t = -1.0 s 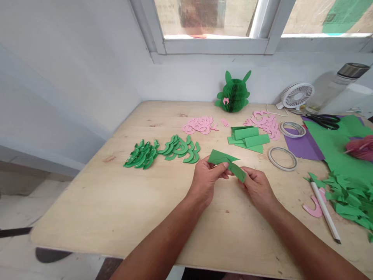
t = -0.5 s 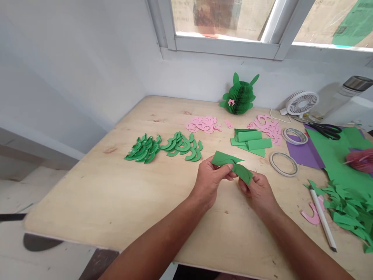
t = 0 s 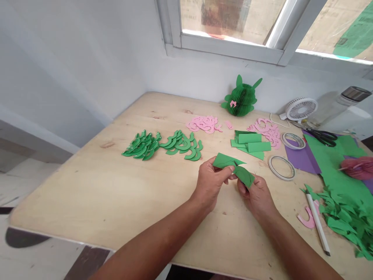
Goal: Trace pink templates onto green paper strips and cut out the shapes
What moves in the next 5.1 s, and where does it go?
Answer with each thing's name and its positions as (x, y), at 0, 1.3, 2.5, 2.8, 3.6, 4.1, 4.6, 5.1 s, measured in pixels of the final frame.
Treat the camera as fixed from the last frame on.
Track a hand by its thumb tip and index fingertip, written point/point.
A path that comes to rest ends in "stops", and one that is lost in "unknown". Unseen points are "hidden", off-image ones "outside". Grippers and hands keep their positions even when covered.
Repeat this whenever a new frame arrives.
right hand: (239, 172)/(235, 184) (239, 173)/(242, 188) stops

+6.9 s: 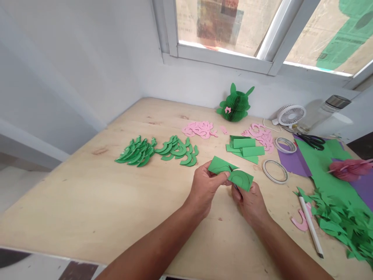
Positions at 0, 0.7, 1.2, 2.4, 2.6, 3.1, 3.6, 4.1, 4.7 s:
green paper strip with traced curves: (231, 173) (230, 173) (231, 172) (228, 174) (229, 173) (227, 174) stops
small black thread snips: (237, 189) hidden hidden hidden hidden hidden (231, 176) stops
right hand: (233, 179)/(239, 195) (232, 180)/(227, 189) (232, 180)/(227, 189) (231, 180)/(226, 190) (230, 180)/(227, 190) (230, 181)/(229, 192) (229, 181)/(238, 197) (233, 178)/(234, 195) (235, 177)/(233, 192)

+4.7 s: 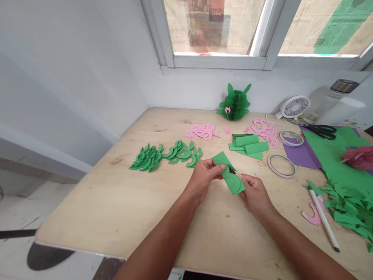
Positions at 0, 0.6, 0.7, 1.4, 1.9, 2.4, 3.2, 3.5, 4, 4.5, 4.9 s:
left hand: (229, 166)/(228, 167) (227, 169)/(228, 167) (227, 169)/(227, 169) (226, 172)/(228, 171) (225, 172)/(227, 172) (226, 169)/(225, 171) (228, 166)/(222, 170) stops
right hand: (236, 173)/(237, 189) (234, 175)/(241, 192) (234, 175)/(242, 192) (234, 176)/(245, 195) (233, 176)/(244, 195) (235, 174)/(246, 193) (235, 174)/(231, 187) stops

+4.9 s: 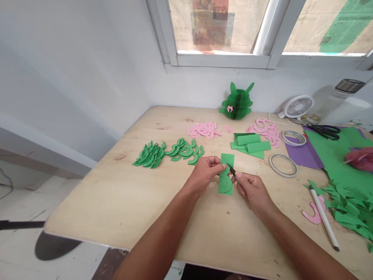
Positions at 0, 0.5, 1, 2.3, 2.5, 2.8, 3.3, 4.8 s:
green paper strip with traced curves: (226, 173) (226, 174) (226, 174) (227, 174) (227, 174) (228, 174) (233, 176) (237, 177)
right hand: (235, 171)/(231, 184) (235, 171)/(231, 186) (235, 172)/(232, 186) (235, 172)/(232, 186) (236, 171)/(233, 187) (236, 171)/(236, 188) (238, 171)/(244, 188) (237, 170)/(236, 186)

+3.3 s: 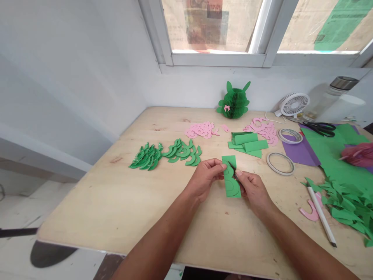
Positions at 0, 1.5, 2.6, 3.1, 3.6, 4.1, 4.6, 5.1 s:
right hand: (236, 170)/(242, 187) (235, 170)/(234, 186) stops

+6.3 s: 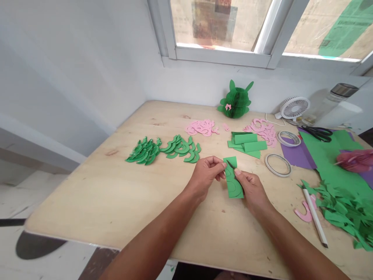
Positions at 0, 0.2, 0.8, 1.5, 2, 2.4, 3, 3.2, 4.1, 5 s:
green paper strip with traced curves: (233, 177) (233, 177) (231, 178) (227, 181) (226, 181) (225, 179) (223, 179) (223, 179) (222, 182) (226, 175)
right hand: (234, 170)/(231, 185) (234, 170)/(234, 186) (234, 171)/(241, 188) (233, 171)/(230, 186) (232, 172)/(230, 187) (232, 171)/(230, 185) (232, 170)/(229, 185) (232, 171)/(228, 185) (232, 171)/(228, 186) (237, 168)/(229, 176)

